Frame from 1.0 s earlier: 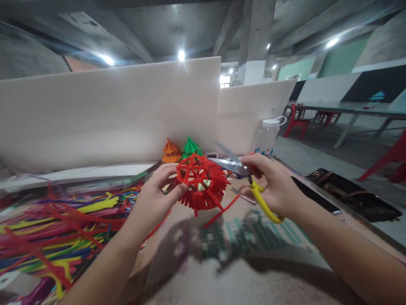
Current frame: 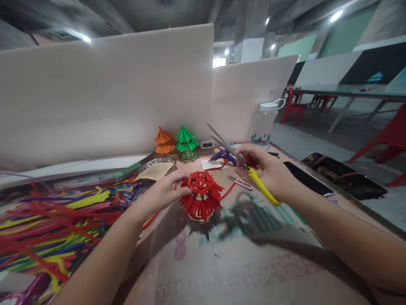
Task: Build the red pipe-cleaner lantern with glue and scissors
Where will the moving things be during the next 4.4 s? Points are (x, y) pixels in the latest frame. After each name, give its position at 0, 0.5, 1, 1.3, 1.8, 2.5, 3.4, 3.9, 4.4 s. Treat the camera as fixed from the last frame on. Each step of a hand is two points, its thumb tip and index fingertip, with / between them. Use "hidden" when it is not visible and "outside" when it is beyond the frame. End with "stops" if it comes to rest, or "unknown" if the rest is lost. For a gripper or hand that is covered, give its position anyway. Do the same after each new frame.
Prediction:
red pipe-cleaner lantern: (202, 195) (198, 194) (200, 192) (199, 192) (199, 192) (197, 193) (201, 192) (207, 199) (208, 203)
scissors with yellow and red handles: (246, 167) (245, 167) (243, 167) (242, 167) (243, 168) (243, 167) (234, 173) (232, 174) (232, 175)
left hand: (193, 188)/(198, 182) (193, 183)/(196, 169) (198, 186)/(200, 178) (197, 185)/(200, 178) (197, 187)/(200, 180) (196, 191)/(188, 159) (191, 179)/(194, 169) (197, 182)/(198, 171) (198, 184)/(199, 173)
right hand: (235, 171)/(232, 156) (235, 169)/(232, 156) (234, 171)/(231, 159) (235, 171)/(231, 159) (234, 173)/(230, 159) (235, 171)/(231, 158) (237, 177)/(228, 163) (237, 178)/(226, 165) (239, 180)/(226, 167)

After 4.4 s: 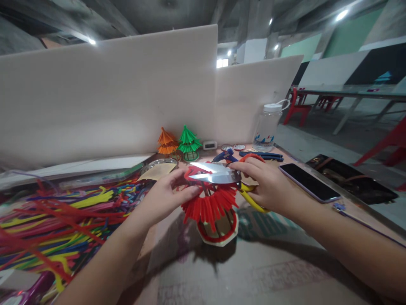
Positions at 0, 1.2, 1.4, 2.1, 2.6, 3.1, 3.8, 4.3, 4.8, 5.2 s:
red pipe-cleaner lantern: (211, 206) (199, 188) (198, 190) (199, 192) (202, 198) (206, 203) stops
scissors with yellow and red handles: (235, 177) (251, 172) (250, 173) (249, 177) (249, 177) (249, 177) (249, 177) hidden hidden hidden
long red pipe cleaner: (229, 196) (229, 196) (229, 196) (223, 203) (230, 185) (224, 187) (226, 171) (213, 189) (205, 186) (203, 182)
left hand: (201, 186)/(202, 174) (195, 182)/(195, 173) (197, 185)/(197, 177) (200, 187)/(198, 177) (197, 194)/(193, 193) (198, 175)/(198, 159) (192, 167)/(191, 168) (206, 176)/(205, 176) (200, 175)/(198, 178) (194, 192)/(193, 178)
right hand: (243, 182)/(229, 169) (249, 176)/(244, 169) unknown

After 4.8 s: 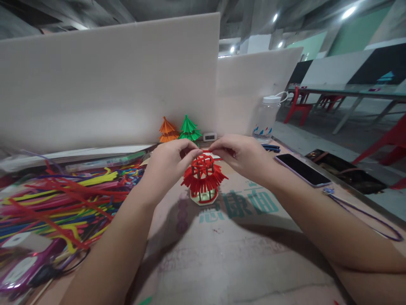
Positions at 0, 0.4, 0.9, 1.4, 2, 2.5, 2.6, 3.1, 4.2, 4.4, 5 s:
long red pipe cleaner: (205, 151) (203, 151) (202, 154) (206, 159) (207, 160) (206, 158) (206, 158) (210, 159) (210, 159) (210, 159) (213, 155)
left hand: (200, 151)/(198, 156) (194, 170)/(194, 160) (200, 176)/(204, 169) (200, 166)/(199, 175) (202, 162)/(196, 174) (204, 161)/(195, 174) (204, 162)/(195, 174) (203, 161)/(197, 172) (204, 161)/(195, 173) (204, 161)/(195, 173) (206, 157)/(203, 148)
right hand: (216, 149)/(210, 153) (220, 148)/(213, 150) (218, 153)/(210, 155) (219, 159)/(214, 164) (218, 162)/(214, 166) (217, 162)/(214, 167) (217, 163)/(215, 167) (226, 161)/(223, 165) (226, 165)/(229, 168) (227, 164)/(229, 168) (227, 159)/(229, 161)

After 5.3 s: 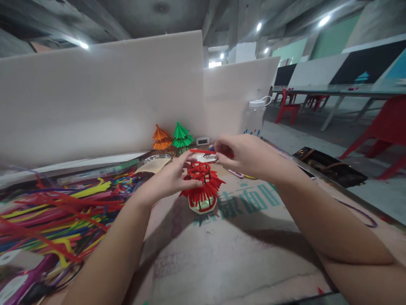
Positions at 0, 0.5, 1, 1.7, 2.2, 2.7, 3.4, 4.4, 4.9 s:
red pipe-cleaner lantern: (202, 187) (191, 174) (188, 178) stops
scissors with yellow and red handles: (244, 175) (244, 175) (244, 175) (244, 175) (244, 175) (244, 175) (243, 153) (207, 169) (209, 171)
long red pipe cleaner: (203, 151) (201, 152) (198, 157) (204, 157) (206, 152) (206, 141) (207, 135) (207, 156) (208, 157)
left hand: (203, 183)/(202, 153) (194, 164)/(186, 146) (186, 151)/(190, 145) (204, 160)/(207, 158) (206, 159)/(210, 152) (188, 147)/(186, 151) (182, 141)/(181, 147) (199, 160)/(197, 163) (201, 161)/(198, 164)
right hand: (221, 155)/(221, 157) (218, 155)/(218, 156) (212, 160)/(212, 160) (210, 155)/(210, 158) (211, 147)/(209, 152) (234, 154)/(232, 150) (244, 163)/(241, 149) (211, 177)/(200, 167) (213, 179)/(199, 172)

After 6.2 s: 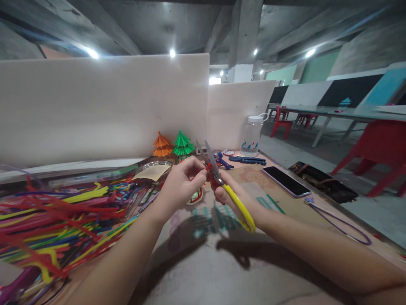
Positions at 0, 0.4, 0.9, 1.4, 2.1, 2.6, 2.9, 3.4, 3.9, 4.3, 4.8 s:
red pipe-cleaner lantern: (195, 194) (195, 194) (195, 194) (195, 194) (195, 194) (184, 171) (188, 169) (194, 173) stops
scissors with yellow and red handles: (219, 180) (229, 164) (231, 168) (233, 172) stops
long red pipe cleaner: (210, 168) (226, 204) stops
short red pipe-cleaner piece: hidden (196, 157) (177, 155) (171, 153) (164, 152) (176, 171) (179, 172) (186, 179) stops
blue hot glue gun: (223, 160) (223, 160) (223, 160) (223, 160) (213, 157) (219, 145) (215, 137) (211, 149) (208, 149) stops
left hand: (207, 172)/(205, 174) (196, 162)/(194, 162) (172, 161)/(179, 157) (168, 153)/(172, 157) (165, 155)/(166, 157) (181, 174)/(182, 176) (182, 175)/(189, 175) (187, 180)/(194, 182) stops
right hand: (214, 189)/(206, 180) (218, 166)/(218, 168) unknown

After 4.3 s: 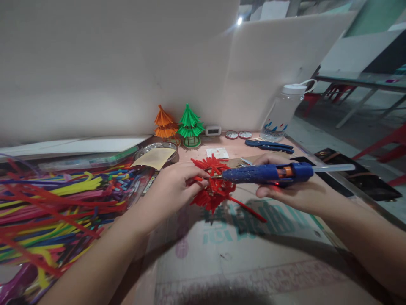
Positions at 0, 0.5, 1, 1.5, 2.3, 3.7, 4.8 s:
red pipe-cleaner lantern: (211, 184) (211, 183) (209, 181) (207, 181) (207, 182) (206, 180) (203, 179)
short red pipe-cleaner piece: (198, 180) (197, 179) (191, 173) (191, 172) (191, 173) (189, 170) (184, 168)
blue hot glue gun: (270, 175) (273, 176) (281, 163) (281, 168) (280, 169) (284, 167) (281, 160)
left hand: (201, 181)/(209, 181) (201, 180)/(208, 181) (194, 176)/(202, 177) (194, 175)/(201, 176) (193, 175)/(201, 176) (191, 173)/(199, 174) (187, 170)/(193, 173)
right hand: (250, 193)/(245, 176) (250, 194)/(248, 177) (262, 181)/(253, 179) (255, 185)/(248, 172) (252, 188)/(254, 177) (258, 184)/(252, 178) (256, 174)/(254, 164)

